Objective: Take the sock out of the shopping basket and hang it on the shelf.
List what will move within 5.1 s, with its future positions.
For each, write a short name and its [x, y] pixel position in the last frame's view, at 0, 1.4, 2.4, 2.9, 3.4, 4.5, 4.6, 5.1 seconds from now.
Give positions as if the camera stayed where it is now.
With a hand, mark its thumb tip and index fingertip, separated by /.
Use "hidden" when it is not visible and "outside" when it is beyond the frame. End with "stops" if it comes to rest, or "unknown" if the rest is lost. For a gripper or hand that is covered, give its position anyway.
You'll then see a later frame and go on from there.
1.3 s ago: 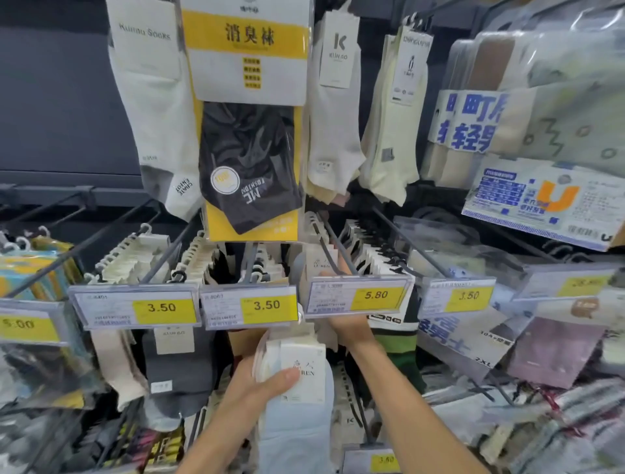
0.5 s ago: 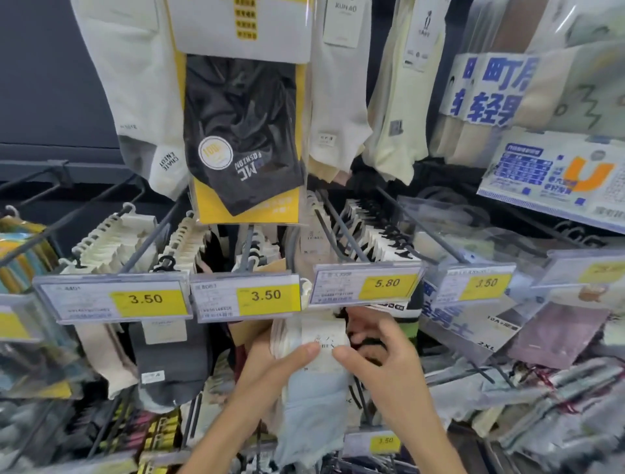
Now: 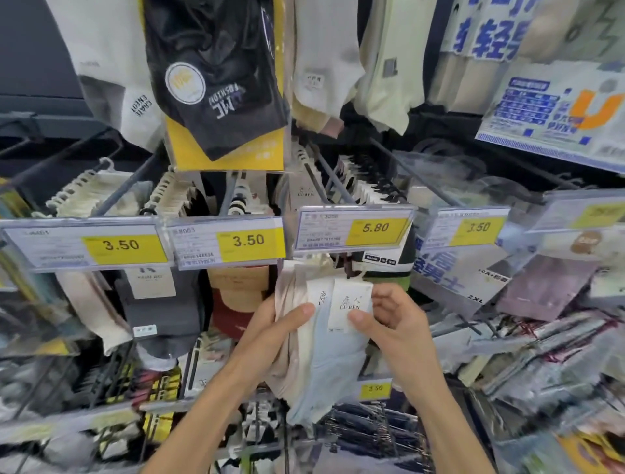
pinkish white socks: [291, 332] [287, 345] [327, 340] [347, 317] [317, 261] hidden hidden hidden
cream dotted socks: hidden hidden [281, 349] [273, 338] [271, 344] [305, 349] [313, 342] [319, 285]
left hand: [317, 306]/[319, 288] [297, 312]/[299, 283] [309, 300]/[315, 285] [286, 301]/[285, 273] [287, 304]/[293, 286] [298, 296]/[306, 284] [290, 291]/[301, 283] [272, 295]/[288, 296]
right hand: [348, 311]/[357, 296] [319, 262]/[325, 260] [341, 318]/[350, 293] [361, 257]/[366, 234] [346, 237]/[343, 293] [325, 313]/[329, 278] [335, 295]/[339, 267] [339, 242]/[329, 220]

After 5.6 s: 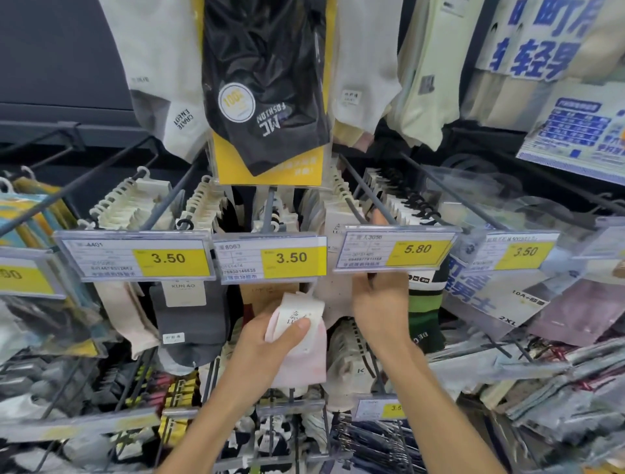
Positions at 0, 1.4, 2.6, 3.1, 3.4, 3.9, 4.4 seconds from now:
pale pink socks: [298, 342] [343, 285] stops
left hand: [311, 315]/[315, 310] outside outside outside outside outside outside
right hand: [353, 264]/[349, 257] outside/[370, 451] outside outside outside outside outside

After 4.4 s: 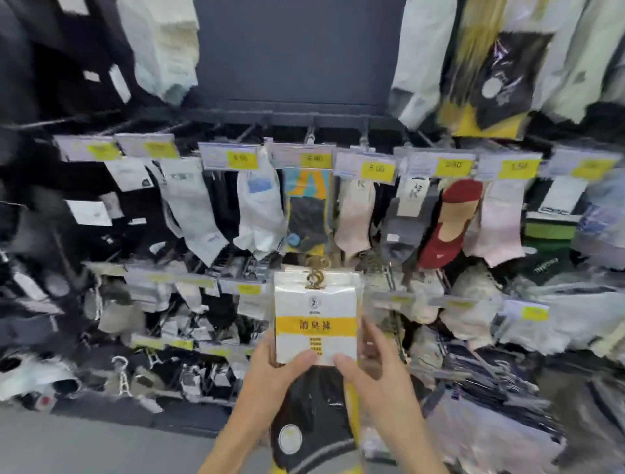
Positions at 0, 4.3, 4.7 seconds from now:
yellow and white packs of dark socks: [316, 371] [241, 337] [241, 340]
left hand: [325, 354]/[306, 328] [228, 329]/[236, 319] [227, 332]/[233, 320]

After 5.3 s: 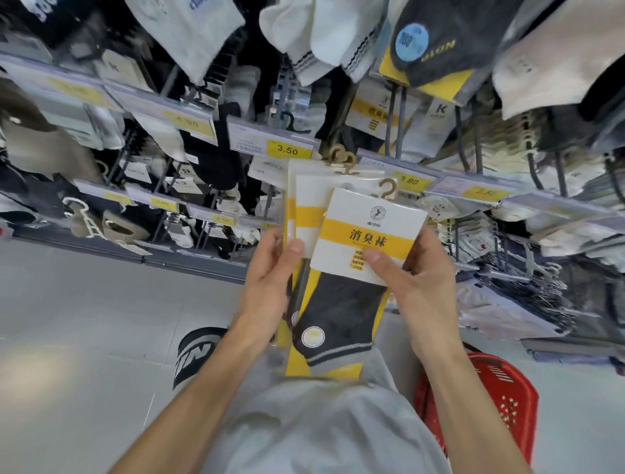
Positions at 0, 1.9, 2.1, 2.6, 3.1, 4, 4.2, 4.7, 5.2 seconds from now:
yellow and white packs of dark socks: [342, 274] [307, 239] [305, 238] [350, 243] [386, 190] hidden hidden hidden hidden
cream penguin-label socks: hidden hidden hidden hidden hidden hidden hidden outside [493, 452]
left hand: [302, 238]/[305, 241] [292, 228]/[292, 213] [291, 227]/[292, 212] [334, 252]/[323, 230] [301, 303]/[306, 305] [313, 360]/[310, 363] [380, 394]/[371, 398] outside [477, 433]/[476, 427]

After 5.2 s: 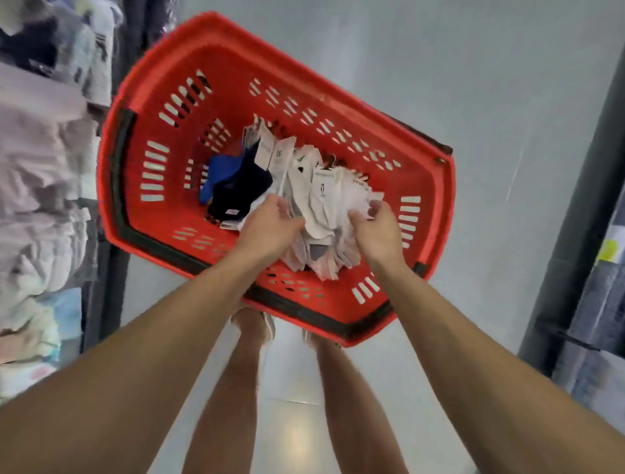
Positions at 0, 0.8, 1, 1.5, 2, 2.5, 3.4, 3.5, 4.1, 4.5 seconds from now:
cream penguin-label socks: [330, 210] [327, 179] hidden hidden hidden hidden hidden hidden hidden hidden
left hand: [301, 215]/[293, 208] [307, 203]/[284, 159] unknown
right hand: [350, 209]/[370, 202] [316, 204]/[342, 162] [89, 57]/outside unknown

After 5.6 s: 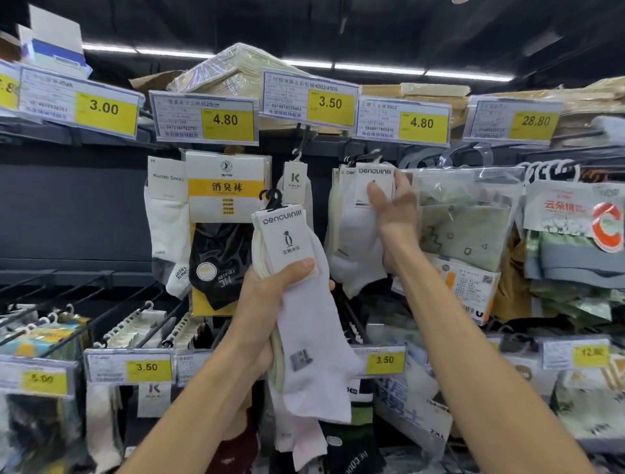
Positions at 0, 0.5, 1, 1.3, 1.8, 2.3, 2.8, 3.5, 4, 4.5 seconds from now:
light blue penguin-label socks: [361, 230] [359, 226] [357, 192] [357, 192] [357, 192] hidden hidden hidden hidden hidden
lavender penguin-label socks: [308, 318] [312, 318] [321, 326] [333, 320] [371, 279] [364, 244] [362, 238] [351, 226] stops
pale green penguin-label socks: hidden hidden hidden [286, 297] [292, 314] [292, 320] [300, 325] [320, 317] [384, 262] [372, 236]
pale lilac penguin-label socks: hidden hidden hidden hidden hidden hidden hidden [284, 259] [306, 315] [312, 323]
left hand: [316, 267]/[316, 252] [314, 267]/[312, 251] [326, 268]/[331, 245] [305, 247]/[317, 232] [287, 242]/[311, 249] [295, 252]/[306, 242] [314, 263]/[312, 244] [305, 240]/[319, 229] [301, 248]/[309, 233] [313, 251]/[326, 239]
right hand: [371, 183]/[380, 169] [357, 199]/[367, 180] [317, 258]/[320, 238] [341, 250]/[345, 229] [386, 215]/[386, 197] [367, 191]/[374, 169] [371, 203]/[382, 178] [342, 241]/[338, 226] [394, 187]/[392, 174] [378, 176]/[389, 153]

